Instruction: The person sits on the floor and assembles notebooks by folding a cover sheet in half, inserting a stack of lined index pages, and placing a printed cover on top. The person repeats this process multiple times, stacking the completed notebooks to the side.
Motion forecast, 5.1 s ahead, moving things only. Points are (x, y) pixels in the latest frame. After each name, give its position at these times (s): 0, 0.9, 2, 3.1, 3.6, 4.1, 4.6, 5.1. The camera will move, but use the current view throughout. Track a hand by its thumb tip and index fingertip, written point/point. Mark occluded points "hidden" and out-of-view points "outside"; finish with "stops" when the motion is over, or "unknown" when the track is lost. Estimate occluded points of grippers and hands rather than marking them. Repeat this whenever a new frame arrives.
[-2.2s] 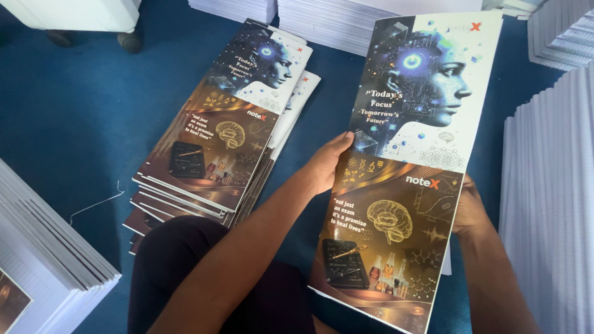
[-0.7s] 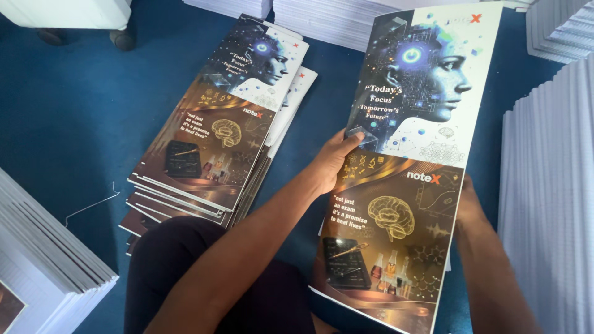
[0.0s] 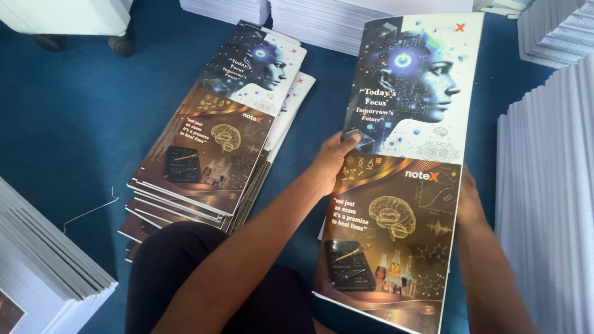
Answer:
notebook with printed noteX cover: (404, 162) (371, 117) (50, 82) outside outside outside outside outside
left hand: (359, 137)/(363, 136) (320, 98)/(327, 96) outside outside outside outside outside outside
right hand: (455, 157)/(442, 158) (415, 179)/(411, 166) (144, 127)/(148, 114) outside outside (4, 242)/(0, 210) (10, 240)/(9, 202) (2, 241)/outside

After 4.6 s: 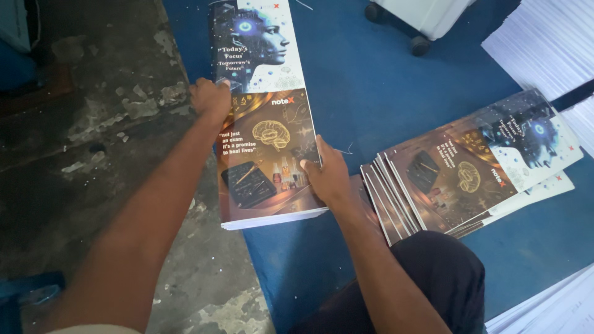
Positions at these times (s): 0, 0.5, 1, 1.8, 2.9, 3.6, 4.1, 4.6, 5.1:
notebook with printed noteX cover: (265, 95) (262, 96) (261, 98) (325, 183) stops
folded white index sheet: (568, 315) (568, 315) (568, 315) (568, 315) (568, 315) (568, 315) (589, 309) outside outside
left hand: (225, 84)/(205, 83) (223, 89)/(205, 69) (227, 87)/(229, 77) (386, 49)/(398, 42) outside outside outside outside outside
right hand: (305, 163)/(319, 136) (305, 162)/(319, 132) (303, 164)/(309, 139) (454, 154)/(460, 139) outside outside outside outside outside

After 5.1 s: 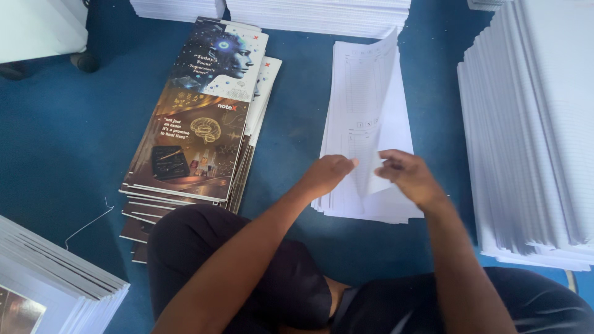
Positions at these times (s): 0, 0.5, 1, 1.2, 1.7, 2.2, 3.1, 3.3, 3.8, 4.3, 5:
folded white index sheet: (369, 122) (366, 126) (369, 129) (370, 128) (376, 129) (373, 126) (349, 129) (350, 133) stops
left hand: (356, 162)/(348, 174) (331, 156)/(326, 142) (330, 167)/(326, 162) (334, 171)/(330, 166) (338, 169)/(334, 170) (341, 158)/(336, 160) (290, 167)/(291, 162) (287, 169)/(289, 167) (284, 169)/(286, 168) (305, 155)/(301, 145) (322, 156)/(322, 136)
right hand: (376, 172)/(375, 160) (340, 183)/(341, 180) (354, 178)/(355, 181) (355, 182)/(360, 185) (372, 182)/(381, 181) (333, 203)/(335, 199) (359, 191)/(375, 170) (357, 195)/(376, 174) (356, 198)/(375, 177) (368, 181)/(388, 163) (524, 138)/(552, 118)

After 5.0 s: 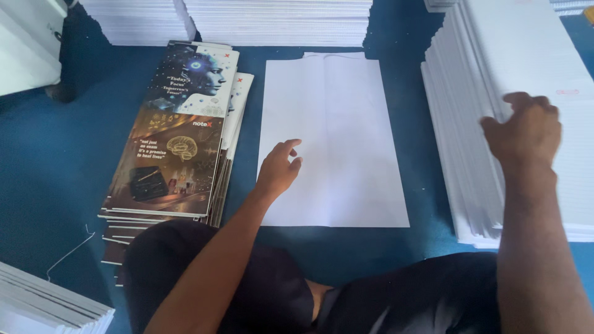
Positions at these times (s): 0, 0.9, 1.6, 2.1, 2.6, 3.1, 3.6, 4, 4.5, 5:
folded white index sheet: (329, 139) (329, 139) (329, 139) (329, 139) (329, 139) (329, 139) (329, 139) (329, 139) (329, 139) (315, 138)
folded bundle of lined pages: (538, 93) (542, 94) (543, 97) (540, 96) (515, 100) (502, 104) (499, 102) (478, 105) (420, 107) (410, 116)
left hand: (300, 160)/(298, 141) (341, 157)/(341, 150) (496, 173)/(496, 176) (515, 189)/(502, 187) (454, 165)/(446, 166) (433, 155)/(428, 149) (423, 158)/(415, 145) (405, 169)/(398, 151) (321, 180)/(317, 176) (279, 179)/(251, 163)
right hand: (487, 123)/(509, 103) (508, 135)/(527, 129) (532, 132)/(544, 135) (543, 131)/(550, 133) (537, 141)/(573, 147) (513, 137)/(548, 148) (523, 123)/(533, 132) (498, 108)/(510, 115) (438, 116)/(441, 106) (427, 124)/(432, 113)

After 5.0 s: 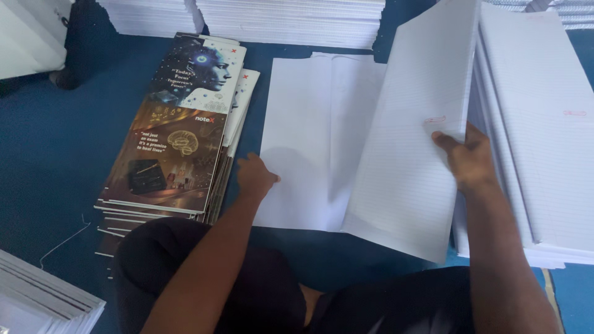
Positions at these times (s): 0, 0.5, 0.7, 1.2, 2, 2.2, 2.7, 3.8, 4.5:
folded white index sheet: (320, 141) (316, 140) (314, 138) (306, 145) (339, 145) (347, 144) (344, 147) (342, 148) (340, 140)
folded bundle of lined pages: (420, 126) (404, 128) (404, 127) (385, 133) (377, 137) (392, 100) (387, 128) (384, 115) (385, 84)
left hand: (280, 179)/(253, 162) (269, 159)/(266, 152) (266, 151)/(263, 143) (277, 150)/(271, 143) (325, 142)/(335, 159) (314, 157)/(310, 158) (308, 160)/(299, 154) (300, 151)/(306, 156) (299, 141)/(309, 142)
right hand: (436, 135)/(441, 125) (422, 137)/(426, 130) (419, 137)/(422, 128) (403, 137)/(406, 127) (378, 144)/(381, 135) (378, 145)/(379, 138) (371, 151)/(372, 148) (366, 156)/(369, 148) (363, 148)/(364, 138)

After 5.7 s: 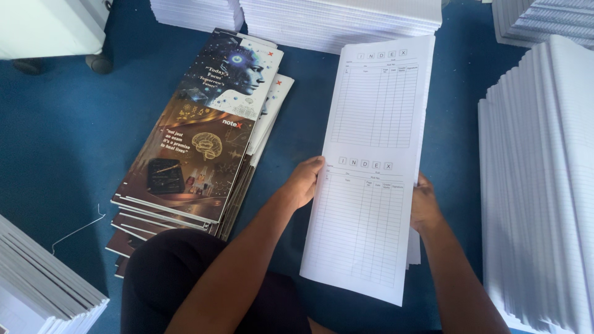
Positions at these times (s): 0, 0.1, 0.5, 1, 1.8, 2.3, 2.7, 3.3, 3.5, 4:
left hand: (321, 156)/(333, 161) (321, 156)/(333, 161) (322, 156)/(336, 161) (321, 156)/(334, 160) (330, 154)/(340, 162) (339, 160)/(342, 162) (341, 165)/(344, 163) (344, 161)/(347, 154) (343, 160)/(346, 152) (344, 171)/(345, 165)
right hand: (389, 177)/(398, 165) (389, 176)/(396, 165) (388, 177)/(391, 166) (389, 179)/(392, 168) (394, 174)/(392, 168) (394, 173)/(389, 169) (391, 174)/(384, 169) (409, 161)/(394, 167) (408, 158)/(390, 162) (387, 175)/(392, 171)

